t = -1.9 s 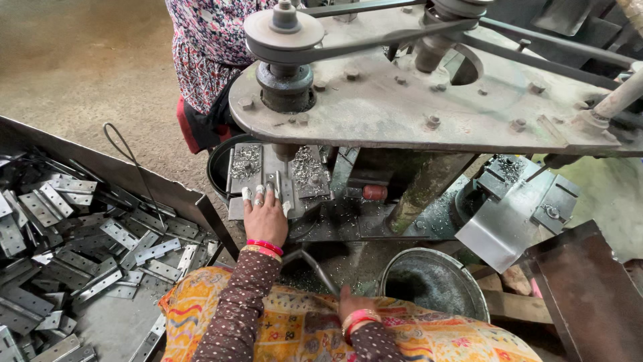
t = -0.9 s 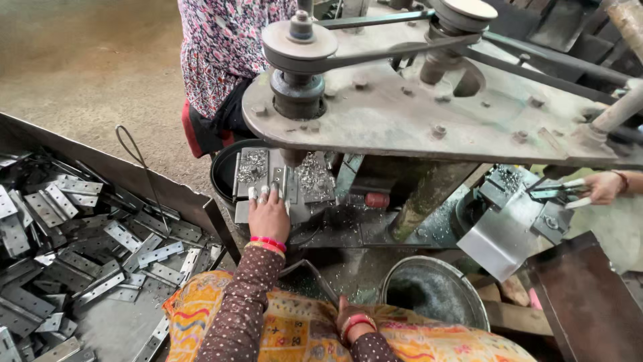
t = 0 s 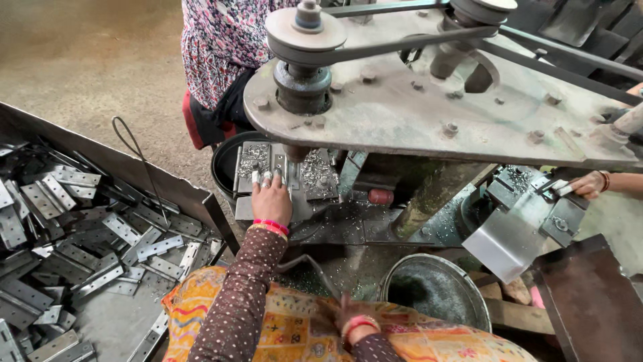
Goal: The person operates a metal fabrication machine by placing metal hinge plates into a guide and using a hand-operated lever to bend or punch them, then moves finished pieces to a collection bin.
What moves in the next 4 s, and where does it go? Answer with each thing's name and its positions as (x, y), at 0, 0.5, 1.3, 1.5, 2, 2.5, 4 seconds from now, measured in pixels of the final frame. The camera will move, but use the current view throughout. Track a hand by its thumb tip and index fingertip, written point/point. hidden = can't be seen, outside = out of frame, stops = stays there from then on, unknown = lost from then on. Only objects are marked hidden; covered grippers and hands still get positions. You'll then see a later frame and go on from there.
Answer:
bent metal lever handle: (320, 273) (323, 266) (320, 254) (313, 254) stops
perforated steel hinge: (283, 171) (283, 168) (274, 161) stops
left hand: (284, 193)/(283, 187) (283, 201)/(281, 198) (144, 298)/(141, 284) outside outside/(57, 361) outside/(65, 360) outside/(66, 361)
right hand: (342, 309)/(349, 299) (350, 295)/(354, 291) (333, 270)/(344, 263) stops

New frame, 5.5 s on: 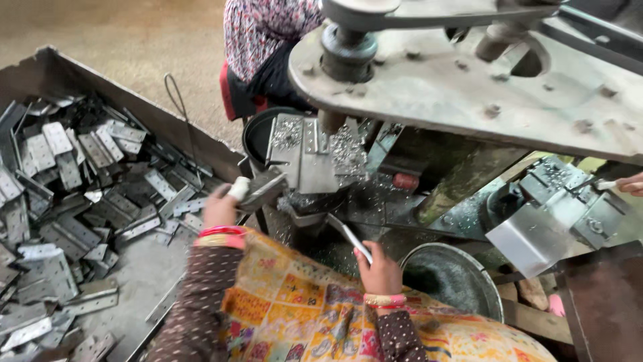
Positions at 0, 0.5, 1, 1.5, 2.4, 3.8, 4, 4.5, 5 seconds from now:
bent metal lever handle: (345, 230) (345, 233) (346, 234) (339, 246) (337, 251) (338, 250) (344, 238) stops
perforated steel hinge: (261, 189) (319, 172) (318, 164) (317, 162) (314, 153) (315, 139) (319, 156) (320, 174) (310, 175)
left hand: (241, 187)/(237, 184) (305, 210)/(294, 183) (312, 187)/(308, 180) (312, 182)/(309, 176) (312, 174)/(310, 172) (312, 162)/(312, 162) (313, 182)/(315, 182) (305, 178)/(298, 174) (312, 194)/(296, 175)
right hand: (357, 250)/(366, 243) (356, 250)/(363, 246) (356, 253)/(364, 245) (359, 283)/(366, 282) (357, 292)/(362, 280) (353, 288)/(361, 278) (358, 267)/(371, 259) (352, 261)/(365, 252) (352, 260)/(364, 250)

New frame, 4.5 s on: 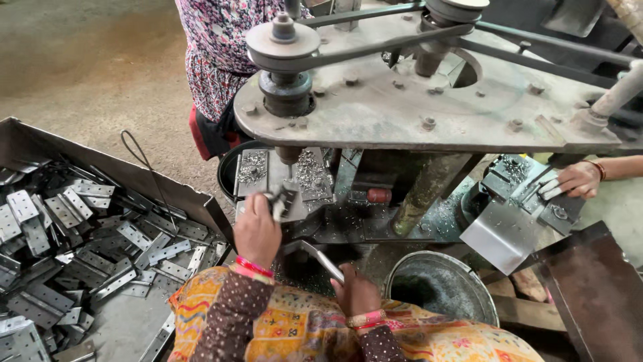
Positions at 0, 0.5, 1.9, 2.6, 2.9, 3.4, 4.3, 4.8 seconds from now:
bent metal lever handle: (320, 256) (319, 256) (321, 270) (323, 269) (322, 267) (325, 264) (318, 261) (306, 251)
perforated steel hinge: (282, 201) (274, 203) (280, 188) (285, 180) (283, 178) (285, 165) stops
left hand: (272, 206)/(265, 203) (282, 220)/(265, 204) (283, 202)/(277, 197) (285, 196)/(282, 193) (283, 198)/(280, 195) (283, 195)/(282, 193) (248, 226)/(246, 214) outside
right hand: (332, 279)/(342, 268) (332, 277)/(342, 266) (340, 290)/(348, 294) (344, 300)/(347, 287) (341, 295)/(349, 286) (339, 307)/(351, 297) (330, 285)/(338, 273) (324, 264)/(331, 257)

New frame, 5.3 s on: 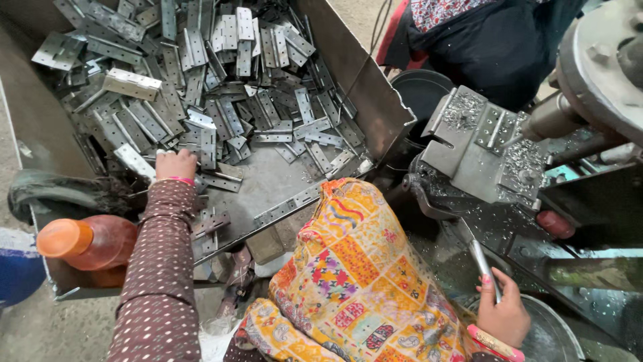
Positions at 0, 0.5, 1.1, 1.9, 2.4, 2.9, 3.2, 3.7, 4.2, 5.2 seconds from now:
bent metal lever handle: (474, 246) (479, 248) (481, 257) (480, 257) (482, 259) (480, 258) (480, 257) (436, 258) (452, 260) (441, 259)
perforated steel hinge: (181, 161) (316, 138) (409, 132) (452, 167) (492, 183) (496, 171) (494, 170) (498, 164) (504, 156) (510, 147)
left hand: (189, 164)/(190, 164) (300, 119)/(300, 101) (391, 118)/(382, 111) (419, 161)/(408, 137) (491, 208)/(477, 185) (484, 188)/(477, 177) (480, 189)/(478, 172) (486, 180)/(479, 169) stops
right hand: (487, 277)/(496, 272) (487, 280)/(497, 274) (487, 283)/(496, 277) (486, 283)/(493, 277) (486, 283)/(494, 277) (485, 286)/(493, 279) (485, 286)/(495, 278) (439, 311)/(444, 297) (447, 311)/(459, 309) (432, 309)/(451, 298)

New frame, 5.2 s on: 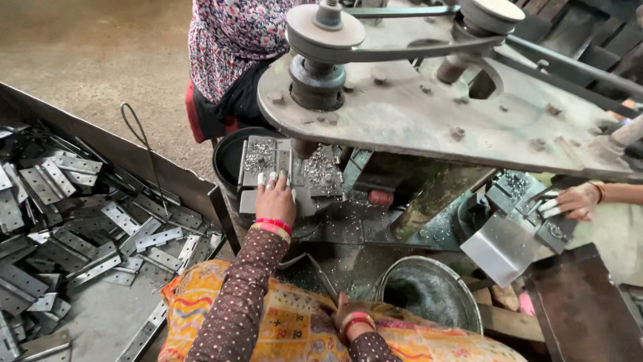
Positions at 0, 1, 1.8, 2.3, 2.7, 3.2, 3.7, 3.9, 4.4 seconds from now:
perforated steel hinge: (288, 167) (291, 201) (270, 194) (285, 190) (286, 185) (287, 178) (288, 176) (291, 170) (285, 168)
left hand: (291, 194)/(286, 195) (289, 233)/(287, 221) (277, 212)/(263, 197) (290, 205)/(285, 193) (287, 195)/(282, 189) (288, 197)/(285, 194) (288, 200)/(284, 195) (288, 196)/(287, 194) (284, 200)/(283, 198)
right hand: (336, 315)/(345, 294) (331, 279)/(342, 267) (330, 280)/(341, 268) (332, 280)/(341, 267) (338, 312)/(343, 303) (334, 308)/(346, 287) (339, 303)/(344, 288) (341, 302)/(348, 286) (334, 303)/(343, 292)

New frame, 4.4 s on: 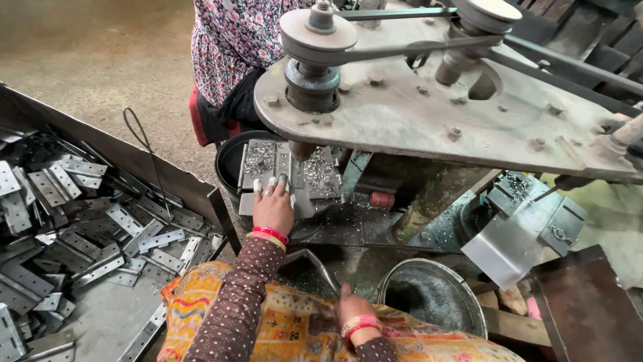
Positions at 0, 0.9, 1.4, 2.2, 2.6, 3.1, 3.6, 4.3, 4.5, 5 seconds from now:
perforated steel hinge: (288, 169) (292, 157) (292, 157) (292, 157) (292, 157) (292, 157) (292, 157) (292, 157) (292, 157) hidden
rust-stained steel hinge: hidden outside outside outside (220, 189) (293, 203) (293, 189) (291, 184) stops
left hand: (286, 200)/(285, 198) (128, 330)/(124, 317) outside outside (236, 211)/(237, 199) (287, 225)/(282, 212) (291, 208)/(287, 201) (288, 208)/(288, 205) (290, 200)/(290, 198) (290, 206)/(289, 202)
right hand: (336, 305)/(345, 294) (337, 272)/(344, 260) (339, 275)/(346, 266) (334, 273)/(341, 263) (338, 275)/(345, 264) (334, 274)/(341, 265) (335, 277)/(342, 266) (338, 301)/(348, 286) (334, 312)/(347, 295) (336, 297)/(351, 285)

